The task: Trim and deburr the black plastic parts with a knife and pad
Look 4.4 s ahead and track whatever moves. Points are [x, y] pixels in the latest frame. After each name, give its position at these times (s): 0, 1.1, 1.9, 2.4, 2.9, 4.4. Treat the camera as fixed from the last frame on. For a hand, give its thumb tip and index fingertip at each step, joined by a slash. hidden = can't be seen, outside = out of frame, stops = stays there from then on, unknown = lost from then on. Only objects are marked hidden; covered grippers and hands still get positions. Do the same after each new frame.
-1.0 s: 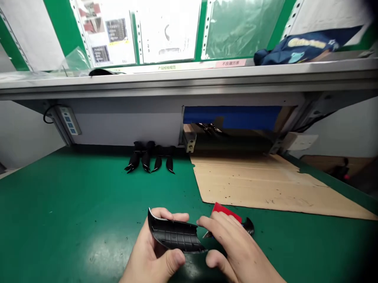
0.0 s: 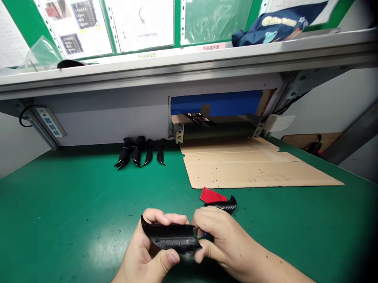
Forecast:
curved black plastic shell: [171, 237] [172, 232] [157, 214] [156, 236] [158, 235] [140, 235]
curved black plastic shell: [221, 206] [221, 206] [212, 213] [213, 209] [182, 227] [169, 227]
blue craft knife: [204, 234] [211, 237] [218, 204] [232, 200] hidden [199, 242]
left hand: [174, 247]/[167, 222] [173, 241]/[162, 217] [150, 206]/[155, 197] [169, 220]/[164, 216] [177, 244]/[179, 212] [165, 238]/[159, 209]
right hand: [196, 258]/[202, 241] [197, 254]/[210, 248] [208, 206]/[209, 204] [215, 206]/[209, 209] unknown

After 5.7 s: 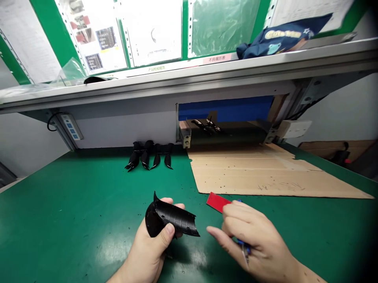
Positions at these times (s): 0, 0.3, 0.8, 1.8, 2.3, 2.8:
curved black plastic shell: [153, 223] [158, 221] [173, 232] [163, 225] [161, 237] [170, 230]
curved black plastic shell: [176, 218] [179, 215] [185, 206] [177, 224] [180, 223] [177, 220]
blue craft knife: [243, 242] [217, 244] [218, 245] hidden hidden [215, 247]
left hand: [174, 219]/[169, 202] [175, 217]/[175, 205] [166, 207]/[173, 206] [189, 229]/[175, 218] [163, 204]/[161, 203] [156, 204]/[172, 202]
right hand: [209, 228]/[221, 243] [199, 234]/[194, 234] [204, 207]/[201, 229] unknown

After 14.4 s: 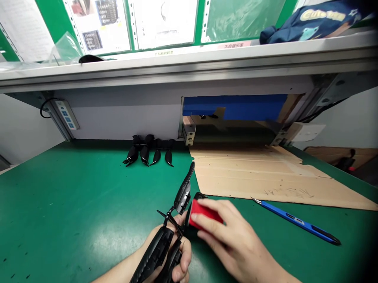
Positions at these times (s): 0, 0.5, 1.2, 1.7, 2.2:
red and gray sanding pad: [206, 216] [201, 231] [229, 205] [214, 223] [224, 225]
sprue of four black plastic parts: [174, 222] [175, 229] [177, 231] [175, 244] [170, 238]
left hand: [180, 219]/[195, 214] [180, 219]/[202, 222] [181, 216]/[179, 271] [184, 227]/[191, 234] [183, 226]/[193, 233]
right hand: [205, 231]/[191, 222] [207, 233]/[191, 225] [218, 201]/[216, 199] [214, 220]/[197, 212] [216, 226]/[205, 227]

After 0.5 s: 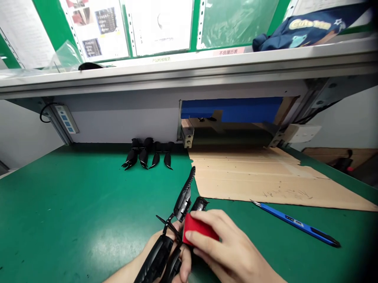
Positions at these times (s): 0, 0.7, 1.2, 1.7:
red and gray sanding pad: [200, 231] [227, 204] [212, 223] [222, 224]
sprue of four black plastic parts: [174, 230] [177, 232] [174, 245] [169, 239]
left hand: [179, 219]/[200, 222] [180, 217]/[179, 272] [182, 228]/[190, 234] [182, 226]/[192, 233]
right hand: [205, 233]/[190, 225] [216, 201]/[215, 199] [213, 220]/[196, 213] [215, 225]/[203, 227]

